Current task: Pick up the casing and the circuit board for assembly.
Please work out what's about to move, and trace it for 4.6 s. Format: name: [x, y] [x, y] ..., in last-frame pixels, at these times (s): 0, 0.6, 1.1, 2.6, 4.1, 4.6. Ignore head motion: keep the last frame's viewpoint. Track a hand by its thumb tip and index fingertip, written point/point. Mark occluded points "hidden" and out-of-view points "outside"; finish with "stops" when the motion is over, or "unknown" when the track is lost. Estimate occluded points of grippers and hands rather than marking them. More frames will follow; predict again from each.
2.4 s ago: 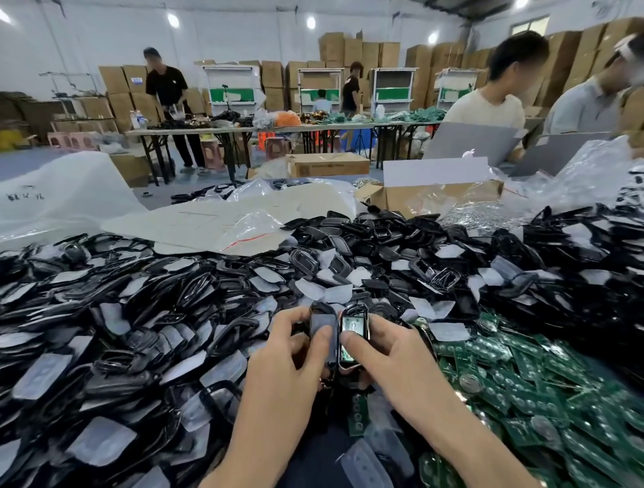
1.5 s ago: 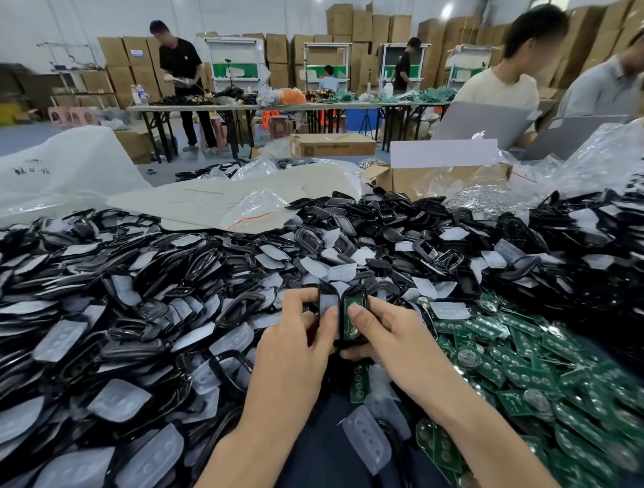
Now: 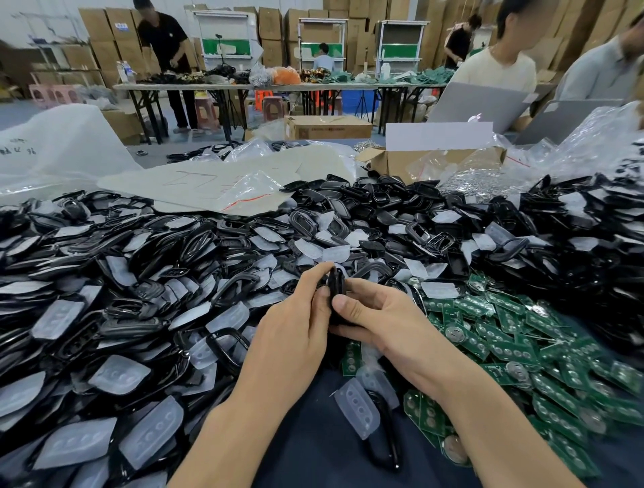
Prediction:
black key fob casing with circuit board: [337, 287] [330, 284] [334, 281] [365, 257] [361, 266] [359, 266]
left hand: [327, 293]/[336, 264] [339, 289]/[346, 265] [338, 289]/[346, 266] [321, 261]/[338, 261] [349, 282]/[358, 294] [346, 282]/[356, 296]
right hand: [329, 293]/[318, 275] [326, 298]/[324, 267] [326, 302]/[332, 265] [344, 274]/[354, 244] [363, 269]/[329, 268] [358, 270]/[328, 267]

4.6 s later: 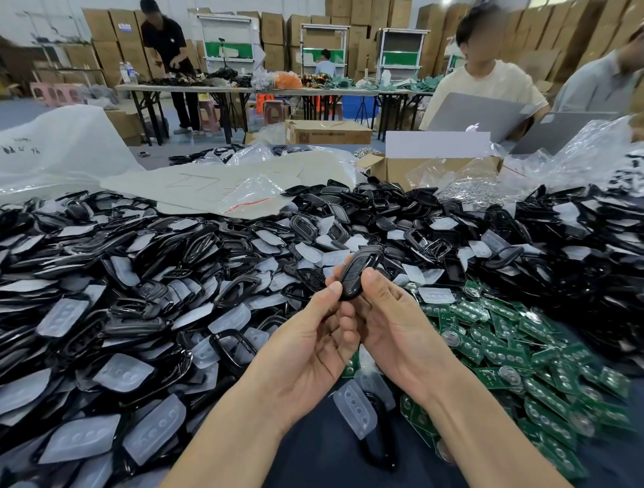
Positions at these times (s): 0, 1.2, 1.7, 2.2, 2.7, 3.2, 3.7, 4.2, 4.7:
black key fob casing with circuit board: [359, 271] [352, 286] [350, 285] [361, 271] [358, 275] [359, 275] [349, 275] [356, 289] [356, 286]
left hand: [346, 286]/[356, 299] [351, 297]/[342, 291] [351, 295]/[344, 290] [334, 271]/[363, 289] [346, 280]/[367, 296] [345, 285]/[368, 299] [327, 282]/[331, 284] [329, 287]/[329, 275] [327, 284]/[328, 273]
right hand: [358, 274]/[329, 271] [361, 277]/[335, 279] [359, 277]/[337, 280] [369, 262]/[336, 275] [356, 276]/[332, 276] [360, 274]/[333, 273] [349, 281]/[337, 271] [344, 291]/[349, 274] [345, 289]/[349, 273]

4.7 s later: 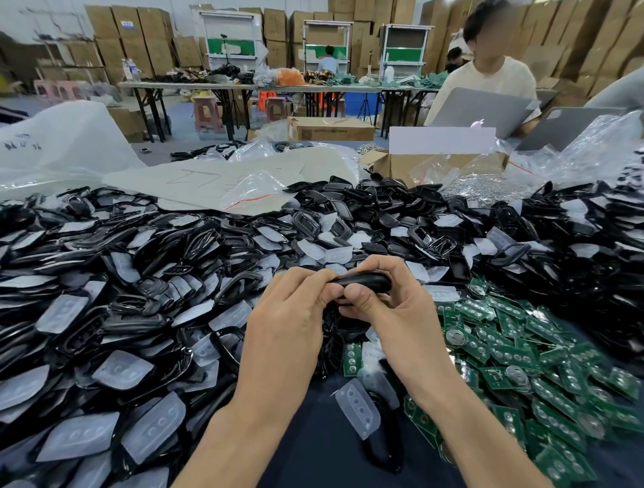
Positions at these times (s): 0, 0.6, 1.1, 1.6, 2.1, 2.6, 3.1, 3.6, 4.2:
left hand: [330, 281]/[331, 270] [334, 280]/[331, 269] [352, 292]/[349, 269] [349, 289]/[347, 264] [350, 288]/[347, 265] [343, 288]/[342, 270] [324, 297]/[339, 270] [337, 303]/[346, 271] [334, 299]/[344, 270]
right hand: [348, 287]/[353, 270] [383, 265]/[358, 265] [376, 268]/[354, 271] [375, 269]/[355, 273] stops

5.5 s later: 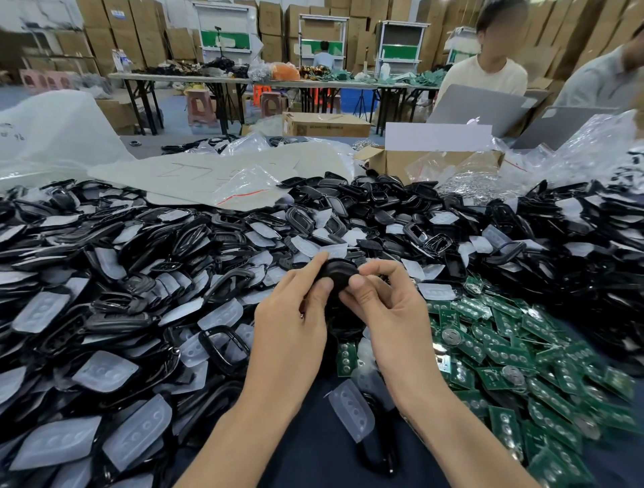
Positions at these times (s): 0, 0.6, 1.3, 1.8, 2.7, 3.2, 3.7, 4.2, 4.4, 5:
black key fob casing with circuit board: [338, 275] [341, 282] [339, 279] [340, 281] [343, 276] [333, 287] [344, 273] [340, 273] [340, 276] [336, 281]
left hand: [326, 279]/[332, 249] [331, 283]/[339, 256] [331, 290]/[344, 263] [328, 290]/[346, 264] [334, 282]/[342, 261] [322, 276]/[343, 277] [339, 278]/[344, 261] [338, 276]/[344, 257] [338, 280]/[345, 263] [330, 285]/[343, 271]
right hand: [351, 277]/[355, 274] [354, 275]/[357, 272] [353, 279]/[358, 277] [353, 280]/[358, 279] [359, 274]/[360, 271] [348, 279]/[349, 263] [364, 270]/[373, 262] [356, 274]/[371, 268] [351, 278]/[367, 271] [344, 285]/[366, 286]

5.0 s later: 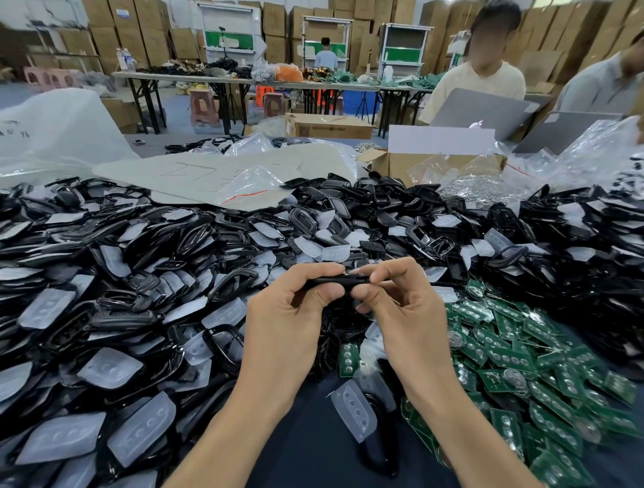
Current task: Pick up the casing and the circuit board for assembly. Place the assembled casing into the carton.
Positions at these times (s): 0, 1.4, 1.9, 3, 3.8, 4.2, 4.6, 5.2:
black key fob casing with circuit board: [340, 282] [339, 283] [330, 293] [359, 309] hidden hidden hidden hidden
left hand: [334, 285]/[348, 271] [330, 271]/[352, 272] [325, 277]/[343, 275] [355, 280]/[388, 295] unknown
right hand: [348, 285]/[370, 287] [352, 279]/[359, 270] [335, 289]/[342, 263] [376, 289]/[344, 283] unknown

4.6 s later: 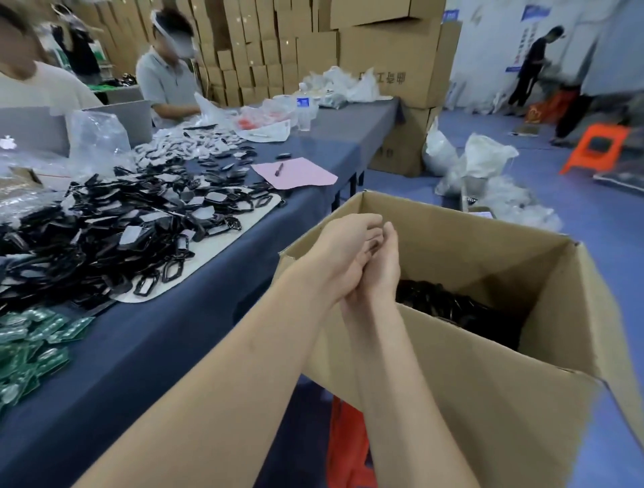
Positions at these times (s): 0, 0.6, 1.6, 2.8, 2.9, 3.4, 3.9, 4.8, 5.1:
left hand: [382, 227]/[389, 228] [165, 227]/[172, 223] outside outside outside unknown
right hand: [379, 225]/[363, 230] [172, 229]/[166, 222] outside outside outside outside unknown

